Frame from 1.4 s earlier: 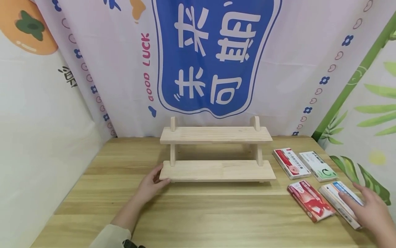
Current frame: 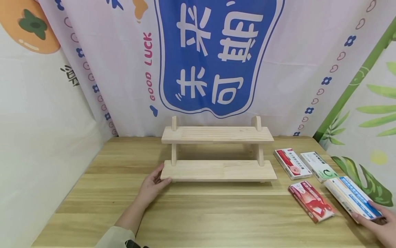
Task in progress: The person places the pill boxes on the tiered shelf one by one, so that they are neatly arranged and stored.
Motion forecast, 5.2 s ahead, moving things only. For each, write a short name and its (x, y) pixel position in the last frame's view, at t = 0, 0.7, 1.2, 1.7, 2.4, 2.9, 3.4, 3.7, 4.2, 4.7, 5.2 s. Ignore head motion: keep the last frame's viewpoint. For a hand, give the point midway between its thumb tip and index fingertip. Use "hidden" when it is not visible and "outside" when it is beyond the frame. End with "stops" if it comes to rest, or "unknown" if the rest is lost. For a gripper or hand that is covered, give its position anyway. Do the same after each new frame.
blue and white pill box: (352, 199) (330, 164) (306, 144) (280, 127) (239, 124) (217, 128) (201, 131) (199, 132) stops
right hand: (359, 206) (333, 171) (309, 150) (282, 134) (241, 129) (219, 132) (203, 135) (201, 137) (203, 135) (204, 133) (205, 130)

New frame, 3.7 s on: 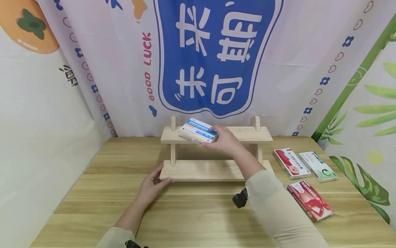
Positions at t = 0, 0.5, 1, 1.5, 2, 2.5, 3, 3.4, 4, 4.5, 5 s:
right hand: (201, 137) (202, 135) (203, 133) (204, 130) (223, 133) (252, 144) (280, 163) (292, 176) (302, 193) (304, 201) (306, 199)

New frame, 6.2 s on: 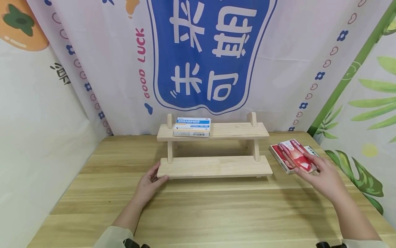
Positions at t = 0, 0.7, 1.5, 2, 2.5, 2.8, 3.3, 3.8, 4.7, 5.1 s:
red pill box: (297, 156) (272, 138) (240, 130) (234, 131) stops
right hand: (293, 160) (268, 140) (237, 134) (235, 137) (237, 134) (238, 131) (239, 129) (243, 129) (279, 147) (285, 155)

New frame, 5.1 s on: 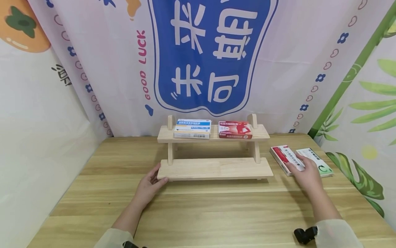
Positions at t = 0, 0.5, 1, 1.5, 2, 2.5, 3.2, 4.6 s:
white pill box with red stripe: (288, 159) (288, 160) (288, 160) (289, 159) (293, 147) (288, 128) (252, 117) (190, 153)
right hand: (286, 157) (290, 164) (289, 167) (291, 165) (295, 154) (292, 136) (259, 124) (201, 157)

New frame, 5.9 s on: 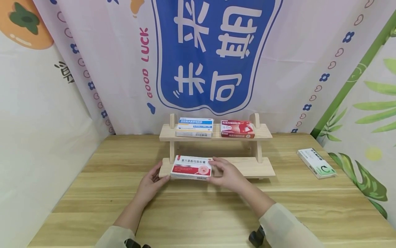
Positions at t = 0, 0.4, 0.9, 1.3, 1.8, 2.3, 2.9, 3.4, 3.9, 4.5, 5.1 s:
green and white pill box: (317, 163) (317, 163) (317, 163) (317, 163) (317, 163) (317, 163) (316, 162) (316, 163) (317, 163) (318, 159) (316, 149)
right hand: (202, 171) (202, 168) (205, 166) (218, 162) (247, 156) (284, 156) (313, 161) (318, 166) (318, 168) (321, 164) (321, 157)

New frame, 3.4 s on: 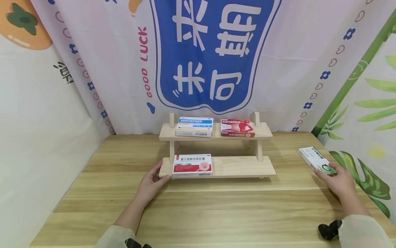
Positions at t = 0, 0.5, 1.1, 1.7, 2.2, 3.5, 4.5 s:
green and white pill box: (317, 161) (318, 162) (319, 158) (317, 147) (307, 139) (249, 155) hidden
right hand: (319, 165) (319, 167) (323, 163) (322, 155) (315, 148) (259, 160) unknown

